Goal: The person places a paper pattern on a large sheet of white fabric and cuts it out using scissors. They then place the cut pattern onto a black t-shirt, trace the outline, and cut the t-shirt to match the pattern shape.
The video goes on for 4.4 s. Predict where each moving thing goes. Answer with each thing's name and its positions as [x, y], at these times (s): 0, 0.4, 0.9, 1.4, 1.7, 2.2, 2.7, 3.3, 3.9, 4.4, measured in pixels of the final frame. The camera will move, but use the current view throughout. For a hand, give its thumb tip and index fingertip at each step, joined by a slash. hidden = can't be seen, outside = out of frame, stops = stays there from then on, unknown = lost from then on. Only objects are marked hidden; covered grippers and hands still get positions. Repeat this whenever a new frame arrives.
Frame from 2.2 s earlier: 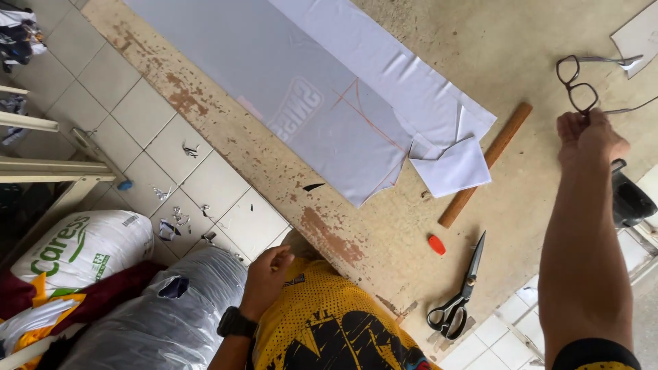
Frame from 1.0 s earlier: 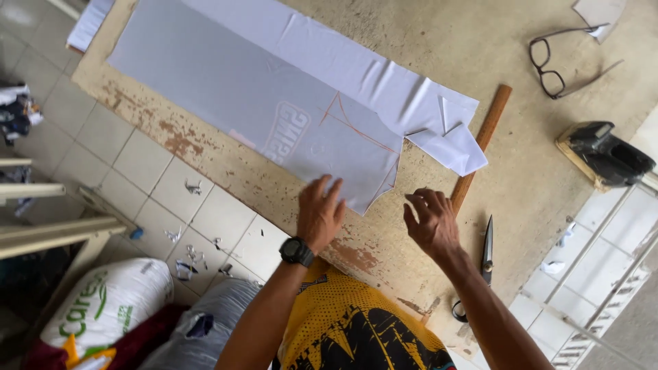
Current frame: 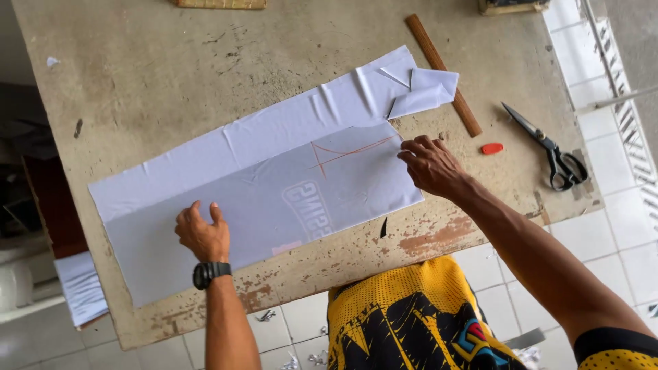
black tailor's scissors: [550, 150] [550, 150] [546, 145] [516, 121] [475, 105] [439, 115] [437, 119] [429, 120] [426, 119] [419, 124]
left hand: [213, 208]/[200, 204] [333, 213]/[327, 206] [393, 210]/[379, 192] [441, 190]/[407, 172] [436, 189]/[404, 172] stops
right hand: [411, 164]/[406, 161] [463, 192]/[459, 178] [563, 180]/[567, 156] [547, 139]/[531, 116] [510, 115]/[493, 100] [479, 117]/[462, 108] [477, 121]/[461, 111] [471, 119]/[455, 113] [464, 121]/[455, 110] [455, 127]/[443, 116]

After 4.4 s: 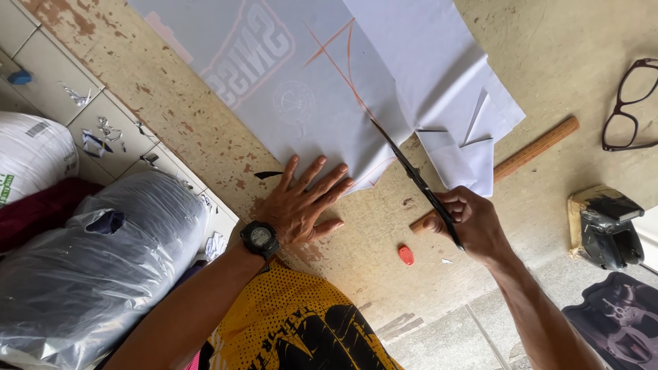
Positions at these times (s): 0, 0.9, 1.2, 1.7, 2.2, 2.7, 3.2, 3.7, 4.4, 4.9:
black tailor's scissors: [418, 182] [404, 168] [400, 166] [397, 176] [381, 172] [372, 165] [356, 162] [341, 154] [320, 131] [314, 116]
left hand: [340, 218]/[351, 179] [341, 219]/[350, 179] [341, 218]/[350, 178] [449, 138]/[458, 67] [445, 137]/[461, 70] [434, 142]/[460, 75] [421, 144]/[457, 77] [409, 142]/[452, 79] [390, 138]/[442, 80] [384, 130]/[441, 72]
right hand: [423, 223]/[433, 201] [399, 212]/[416, 198] [394, 208]/[410, 194] [387, 206]/[405, 195] [366, 193]/[389, 183] [351, 187]/[375, 180] [335, 178]/[362, 176] [315, 166]/[343, 169] [289, 139]/[315, 153] [283, 115]/[312, 135]

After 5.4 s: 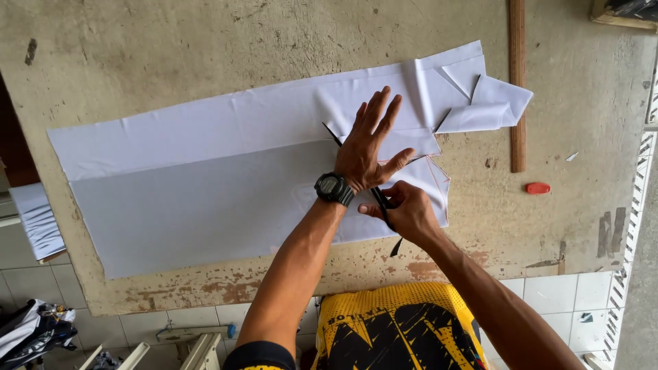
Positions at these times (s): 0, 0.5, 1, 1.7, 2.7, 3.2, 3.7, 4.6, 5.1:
black tailor's scissors: [377, 193] [358, 176] [341, 151] [473, 142] outside [646, 265] [578, 188] [587, 201] [587, 201]
white fabric offcut with folded flap: [432, 103] [432, 103] [432, 103] [420, 104] outside hidden hidden hidden hidden
left hand: [415, 153]/[401, 100] [392, 129]/[376, 75] [365, 96]/[344, 44] [358, 118]/[345, 75] outside [497, 202]/[493, 182] [523, 259]/[523, 232] [274, 247]/[263, 228] [280, 250]/[269, 235]
right hand: [360, 211]/[381, 199] [341, 189]/[365, 178] [328, 168]/[352, 158] [476, 188]/[477, 176] [648, 323]/[633, 309] [636, 299]/[638, 280] [577, 220]/[581, 206] [437, 274]/[447, 258] [456, 256]/[467, 240]

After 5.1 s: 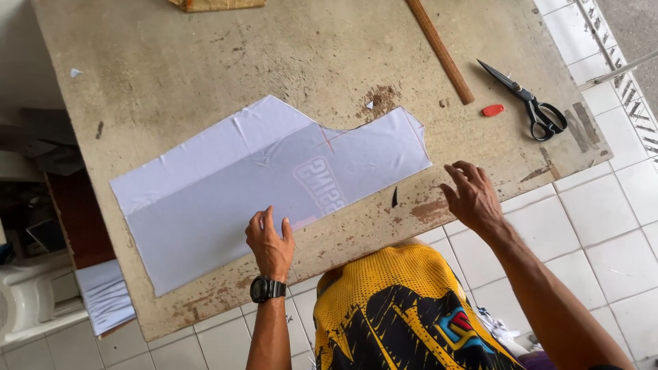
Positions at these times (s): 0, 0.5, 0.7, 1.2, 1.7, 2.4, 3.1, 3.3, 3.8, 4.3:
black tailor's scissors: [528, 102] [528, 102] [528, 102] [528, 102] [528, 102] [528, 102] [528, 102] [528, 102] [524, 95] [419, 98]
left hand: [285, 221]/[272, 208] [314, 216]/[303, 208] [313, 216]/[303, 208] [314, 218]/[303, 209] [312, 217]/[302, 208] [313, 218]/[302, 209] [312, 216]/[303, 207] [313, 217]/[304, 209] [308, 216]/[296, 209] [272, 141]/[261, 132]
right hand: [441, 185]/[443, 165] [435, 177]/[428, 170] [433, 177]/[426, 168] [434, 177]/[427, 169] [433, 177]/[426, 167] [433, 179]/[425, 168] [433, 179]/[426, 169] [467, 149]/[464, 140] [542, 130]/[550, 99] [437, 114]/[433, 92]

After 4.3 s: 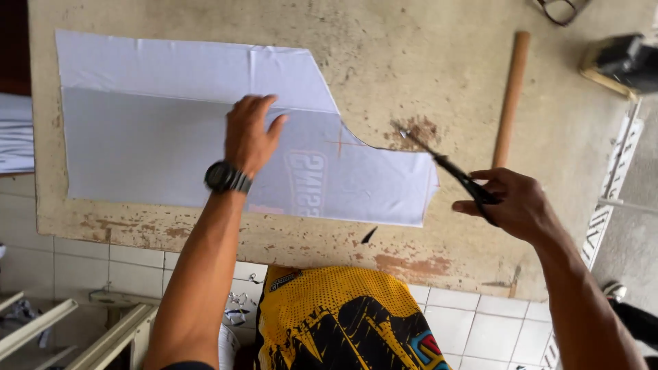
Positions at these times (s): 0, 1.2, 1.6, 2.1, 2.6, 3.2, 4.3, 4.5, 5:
black tailor's scissors: [454, 173] [375, 115] [360, 111] [329, 109] [310, 105] [290, 108] [235, 103] [224, 102] [195, 97]
left hand: [282, 116]/[275, 99] [327, 95]/[306, 73] [327, 96]/[308, 73] [331, 97]/[309, 72] [310, 80]/[297, 63] [258, 86]/[229, 60] [224, 68]/[210, 43] [179, 77]/[146, 52] [182, 76]/[150, 48]
right hand: [461, 207]/[472, 177] [400, 134]/[397, 122] [382, 131]/[383, 120] [351, 127]/[358, 115] [333, 123]/[340, 110] [310, 128]/[320, 114] [252, 122]/[262, 108] [240, 122]/[252, 108] [214, 117]/[216, 99]

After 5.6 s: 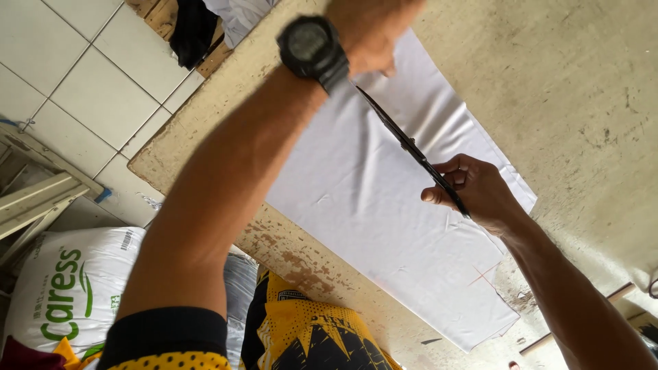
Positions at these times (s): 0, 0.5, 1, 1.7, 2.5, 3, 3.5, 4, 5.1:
black tailor's scissors: [414, 152] [386, 121] [357, 87] outside outside outside outside outside outside
folded white fabric panel with printed logo: [360, 211] [360, 211] [360, 211] [360, 211] [360, 211] [360, 211] [360, 211] [360, 211] [393, 186]
long white fabric strip: [437, 108] [437, 108] [437, 108] [511, 147] outside outside hidden hidden hidden
left hand: [395, 80]/[397, 34] [380, 77]/[383, 26] [377, 79]/[384, 23] [485, 169]/[514, 123] outside outside [387, 340]/[393, 330] [373, 250]/[385, 240] [391, 186]/[398, 114]
right hand: [423, 194]/[433, 177] [396, 165]/[411, 145] [368, 141]/[397, 129] outside outside outside outside outside [471, 313]/[504, 302]

